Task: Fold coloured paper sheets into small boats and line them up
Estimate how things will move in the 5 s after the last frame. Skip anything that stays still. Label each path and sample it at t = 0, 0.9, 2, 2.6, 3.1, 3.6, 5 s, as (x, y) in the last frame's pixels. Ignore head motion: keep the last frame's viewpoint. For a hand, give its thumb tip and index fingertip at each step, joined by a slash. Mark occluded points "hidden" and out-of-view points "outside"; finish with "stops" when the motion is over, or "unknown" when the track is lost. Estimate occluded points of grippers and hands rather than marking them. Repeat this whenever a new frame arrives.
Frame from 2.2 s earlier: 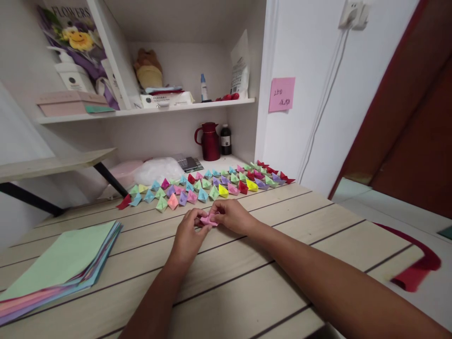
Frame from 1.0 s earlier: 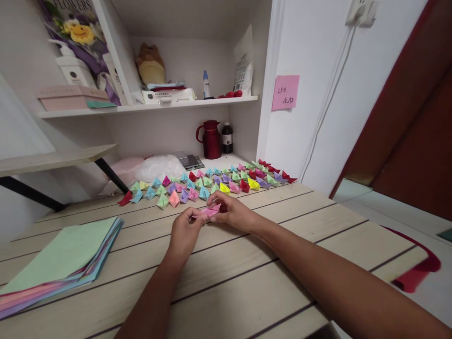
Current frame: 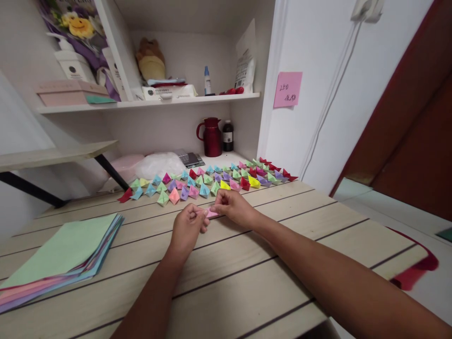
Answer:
pink paper boat: (210, 215) (208, 218) (208, 208) (206, 208) (204, 208) stops
right hand: (210, 210)/(219, 208) (210, 216)/(209, 217) (208, 211)/(207, 209) (209, 206)/(213, 211) (213, 197)/(214, 212) (208, 207)/(217, 216) (204, 209)/(212, 222)

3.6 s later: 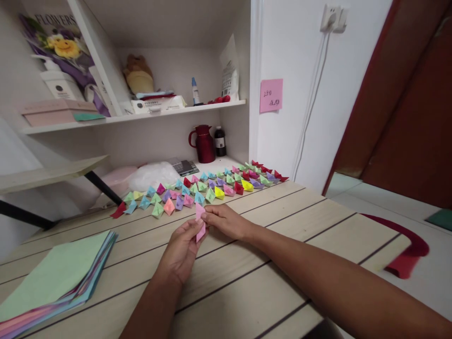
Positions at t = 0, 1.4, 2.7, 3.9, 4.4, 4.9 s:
pink paper boat: (200, 222) (197, 221) (194, 217) (206, 223) (203, 226) (211, 223)
left hand: (204, 223)/(202, 221) (202, 221)/(198, 221) (200, 218)/(197, 219) (208, 221)/(207, 223) (205, 228)/(203, 232) (207, 229)/(208, 235)
right hand: (201, 217)/(211, 225) (198, 220)/(207, 232) (199, 223)/(205, 230) (201, 216)/(211, 221) (208, 224)/(206, 224) (208, 230)/(214, 227)

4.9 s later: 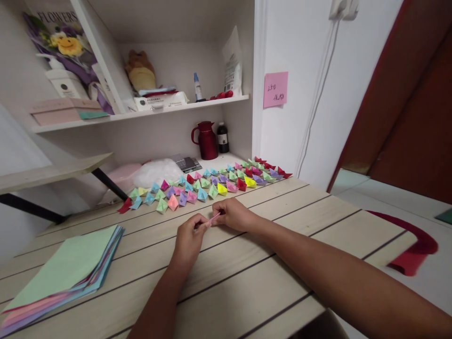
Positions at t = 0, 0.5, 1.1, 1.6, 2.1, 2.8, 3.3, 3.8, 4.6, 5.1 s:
pink paper boat: (213, 218) (209, 221) (210, 223) (216, 220) (215, 221) (218, 222) (219, 221) (219, 224) stops
left hand: (210, 224)/(210, 230) (209, 231)/(208, 218) (208, 231)/(211, 230) (213, 232)/(214, 232) (212, 229)/(214, 234) (216, 229)/(217, 234) (215, 233)/(218, 230) (214, 231)/(218, 232) (214, 231)/(217, 233) (217, 229)/(217, 232)
right hand: (211, 225)/(217, 222) (219, 223)/(216, 215) (219, 222)/(217, 217) (223, 214)/(219, 215) (222, 211)/(217, 214) (219, 213)/(216, 215) (219, 210)/(215, 209) (224, 226)/(214, 215) (222, 226)/(219, 226) (222, 223)/(219, 226)

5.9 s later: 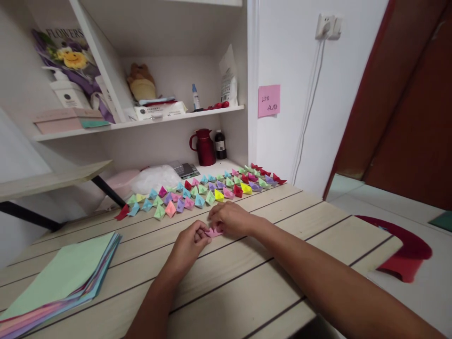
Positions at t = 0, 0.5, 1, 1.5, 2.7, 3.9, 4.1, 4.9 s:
pink paper boat: (213, 233) (218, 231) (219, 231) (214, 229) (125, 215) (145, 219) (146, 218) (142, 221)
left hand: (211, 239)/(210, 235) (212, 239)/(211, 233) (213, 244)/(214, 235) (213, 239)/(213, 242) (132, 228)/(135, 224) (141, 228)/(146, 225) (141, 227)/(146, 225) (142, 228)/(137, 213)
right hand: (219, 229)/(216, 232) (221, 198)/(219, 197) (220, 196)/(220, 198) (217, 202)/(217, 204) (207, 226)/(206, 231) stops

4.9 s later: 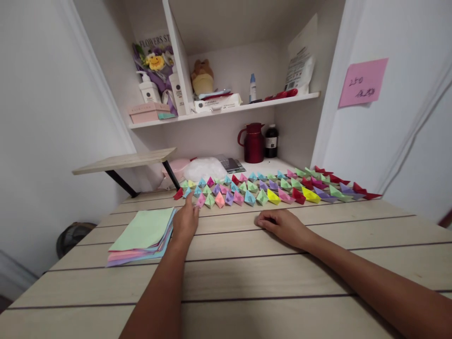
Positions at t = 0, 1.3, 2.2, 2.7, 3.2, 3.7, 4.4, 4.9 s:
light green paper sheet: (144, 229) (144, 229) (144, 229) (144, 229) (144, 229) (144, 229) (147, 225) (146, 215)
left hand: (198, 208)/(194, 194) (206, 218)/(208, 217) (210, 222)/(214, 220) (158, 236)/(164, 227) (153, 241)/(160, 226) (152, 242)/(159, 226) (154, 244)/(157, 238) (146, 212)/(145, 214)
right hand: (260, 223)/(261, 229) (260, 223)/(261, 228) (262, 223)/(261, 229) (260, 224)/(260, 230) (261, 225)/(260, 230) (261, 225)/(260, 229) (260, 226)/(259, 229) (261, 224)/(256, 219)

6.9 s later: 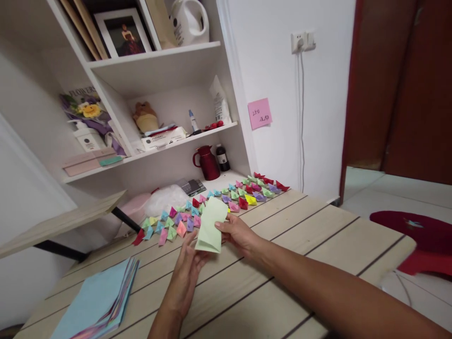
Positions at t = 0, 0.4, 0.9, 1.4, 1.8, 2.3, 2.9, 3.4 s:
light green paper sheet: (212, 225) (204, 237) (219, 257) (219, 251) (217, 247) stops
left hand: (188, 245)/(194, 232) (200, 247)/(189, 234) (212, 259)/(211, 252) (203, 253)/(205, 238) (213, 266)/(220, 254) (213, 266)/(219, 253) (212, 264)/(220, 257) (216, 275)/(222, 262)
right hand: (214, 227)/(214, 219) (210, 236)/(216, 226) (217, 222)/(218, 219) (225, 240)/(221, 231) (222, 231)/(217, 228) (228, 249)/(213, 230) (233, 244)/(220, 248) (223, 245)/(223, 241)

